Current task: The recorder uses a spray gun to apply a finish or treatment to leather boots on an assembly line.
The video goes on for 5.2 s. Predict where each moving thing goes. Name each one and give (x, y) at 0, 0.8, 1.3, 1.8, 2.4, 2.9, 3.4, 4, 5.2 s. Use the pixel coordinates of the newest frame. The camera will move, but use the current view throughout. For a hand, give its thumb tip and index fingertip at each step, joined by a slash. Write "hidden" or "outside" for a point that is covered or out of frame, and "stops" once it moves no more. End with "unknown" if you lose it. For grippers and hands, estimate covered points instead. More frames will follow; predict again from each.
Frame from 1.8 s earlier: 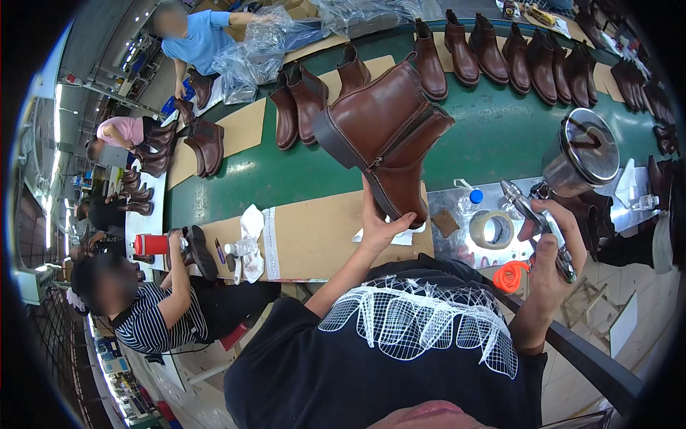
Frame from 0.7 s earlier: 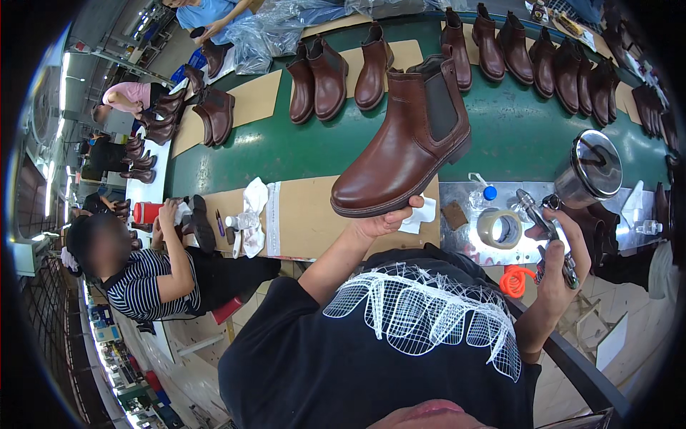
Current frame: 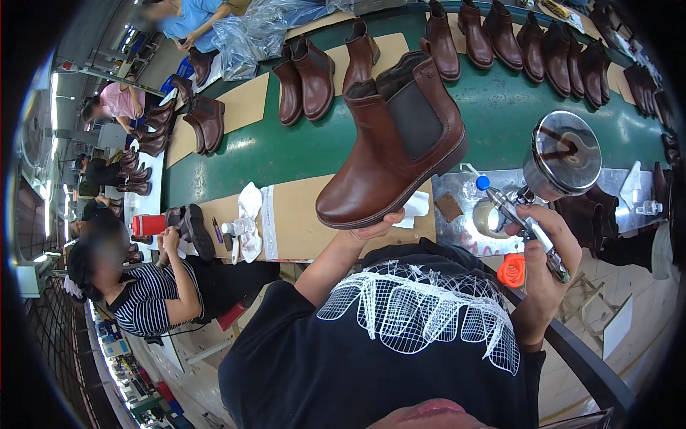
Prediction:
brown leather ankle boot: (394, 148) (397, 135) (397, 52) (423, 49) stops
brown leather ankle boot: (359, 56) (359, 56) (359, 56) (359, 56) (358, 46) (328, 59) (391, 138) (402, 151) (396, 132)
metal spray gun with cup: (522, 206) (517, 196) (537, 197) (523, 194) (520, 199) (524, 214) (535, 232) (540, 207) (498, 219)
left hand: (365, 175)/(409, 187) (370, 167)/(409, 175) (382, 74)/(412, 71) (373, 113)/(381, 122) (348, 71)/(381, 64) (337, 123)/(355, 98) (415, 217)/(414, 166) (423, 224)/(410, 180) (425, 210)/(405, 164)
right hand: (523, 245)/(524, 210) (515, 220)/(517, 198) (533, 215)/(528, 202) (524, 201)/(518, 192) (520, 218)/(513, 200) (525, 230)/(519, 210) (537, 260)/(534, 231) (535, 232)/(536, 197) (485, 248)/(496, 221)

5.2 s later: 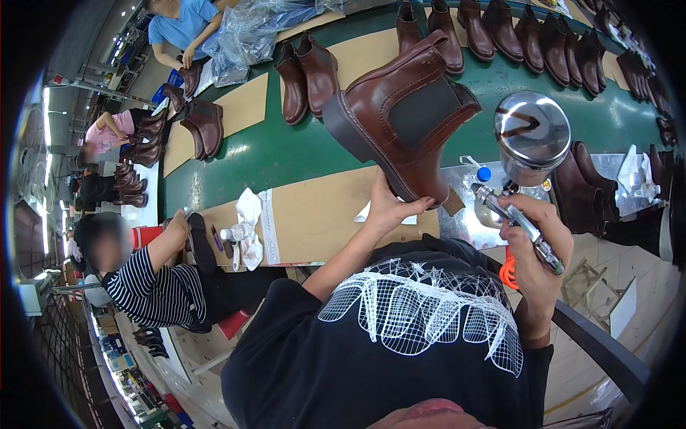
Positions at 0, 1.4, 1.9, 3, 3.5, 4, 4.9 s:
brown leather ankle boot: (402, 123) (404, 142) (404, 139) (387, 107) (372, 40) (398, 42) (382, 32)
metal spray gun with cup: (509, 204) (527, 193) (520, 191) (534, 188) (531, 186) (523, 178) (515, 178)
left hand: (431, 203)/(408, 158) (372, 165)/(407, 165) (364, 161)/(406, 164) (363, 152)/(381, 141) (356, 78)/(369, 79) (369, 76)/(375, 81) (359, 114)/(365, 117)
right hand: (499, 233)/(507, 207) (537, 220)/(530, 191) (528, 218)/(523, 189) (537, 210)/(531, 191) (537, 200)/(531, 187) (522, 195)/(522, 182) (523, 198)/(514, 180)

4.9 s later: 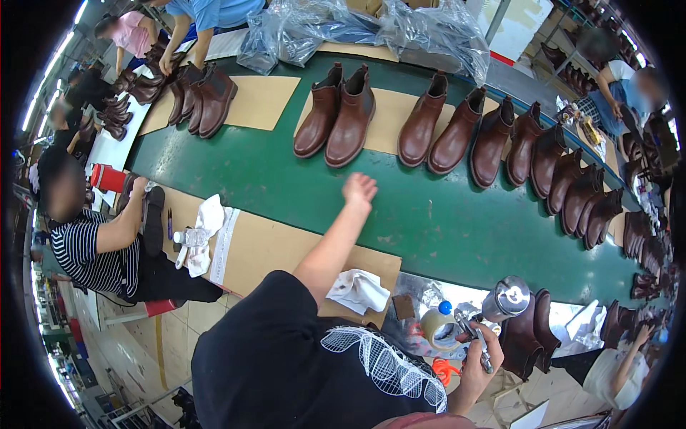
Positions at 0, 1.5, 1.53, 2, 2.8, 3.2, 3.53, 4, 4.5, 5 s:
brown leather ankle boot: (350, 120) (407, 246) (408, 246) (388, 223) (386, 231) (388, 222) (399, 228) (399, 236) (390, 250) (376, 275)
metal spray gun with cup: (475, 327) (478, 365) (480, 366) (495, 375) (491, 373) (454, 369) (445, 367) (472, 369) (504, 372) (489, 375)
left hand: (361, 170)/(365, 173) (351, 273)/(422, 238) (362, 276)/(421, 240) (400, 286)/(386, 228) (395, 289)/(385, 252) (397, 284)/(378, 245) (395, 293)/(382, 239) (390, 295)/(381, 238) (358, 281)/(376, 245) (335, 256)/(386, 265)
right hand: (472, 347)/(473, 329) (474, 379)/(477, 363) (475, 379)/(479, 363) (488, 394)/(494, 366) (476, 392)/(490, 363) (435, 391)/(452, 367) (426, 389)/(443, 368) (454, 387)/(470, 365) (498, 383)/(506, 363) (474, 392)/(490, 365)

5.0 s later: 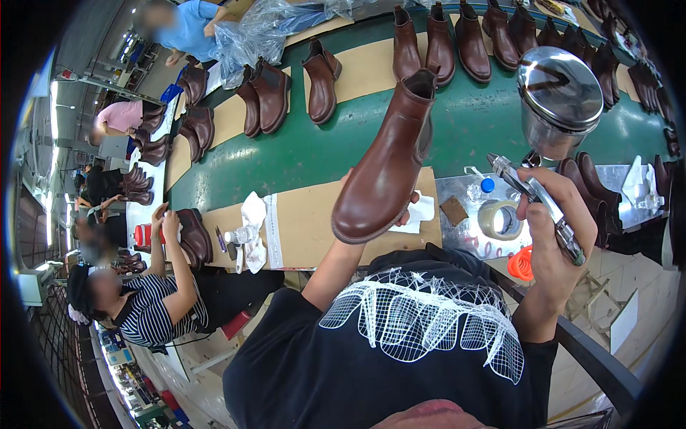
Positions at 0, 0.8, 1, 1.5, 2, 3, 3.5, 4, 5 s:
brown leather ankle boot: (388, 161) (388, 154) (385, 155) (387, 160) (389, 169) (389, 164) (388, 164) (380, 168) (360, 178)
metal spray gun with cup: (531, 182) (499, 219) (492, 224) (515, 218) (537, 205) (518, 195) (511, 197) (526, 217) (513, 232)
left hand: (353, 169)/(403, 163) (362, 168)/(412, 168) (358, 165)/(404, 171) (363, 168)/(408, 186) (364, 177)/(409, 190) (368, 171)/(414, 171) (368, 173)/(415, 176) (392, 188)/(414, 193) (379, 181)/(399, 174)
right hand: (524, 204)/(527, 177) (492, 251)/(501, 219) (483, 257)/(494, 225) (508, 242)/(513, 219) (534, 228)/(537, 199) (518, 222)/(519, 191) (514, 219)/(513, 191) (519, 230)/(521, 217) (505, 248)/(523, 230)

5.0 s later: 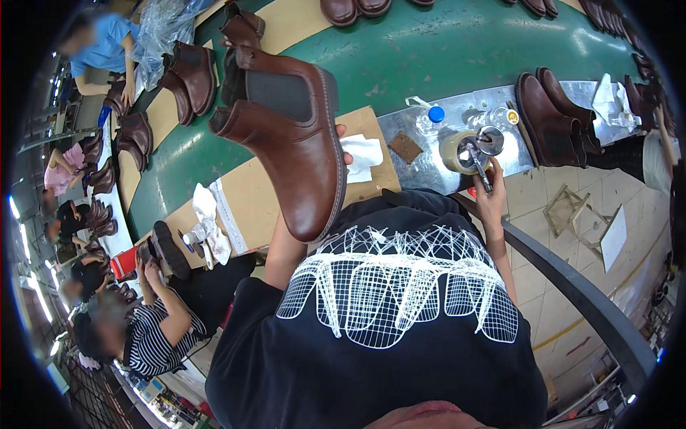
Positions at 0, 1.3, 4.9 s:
brown leather ankle boot: (289, 139) (317, 151) (340, 154)
metal spray gun with cup: (479, 159) (462, 143) (462, 143)
small brown square pad: (405, 148) (395, 150) (349, 154)
left hand: (310, 137)/(332, 124) (314, 152)/(349, 136) (350, 162)/(371, 159)
right hand: (473, 178)/(489, 156) (408, 150)/(404, 130) (366, 160)/(361, 147)

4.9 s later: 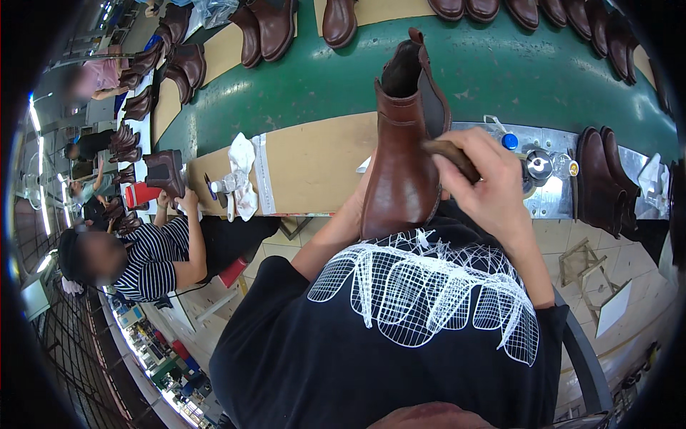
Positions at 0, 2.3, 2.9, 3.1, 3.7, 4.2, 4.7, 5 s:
brown leather ankle boot: (405, 145) (390, 143) (393, 141) stops
small brown square pad: (450, 157) (459, 186) (445, 188) (453, 184) (450, 186) (445, 188) (453, 183) (451, 183)
left hand: (414, 156)/(433, 159) (428, 188)/(432, 160) (426, 184)/(436, 160) (430, 189)/(436, 162) (437, 199)/(437, 167) (421, 183)/(435, 165) (429, 190)/(434, 164) (429, 184)/(436, 160)
right hand: (442, 163)/(442, 149) (457, 193)/(455, 177) (447, 193)/(442, 180) stops

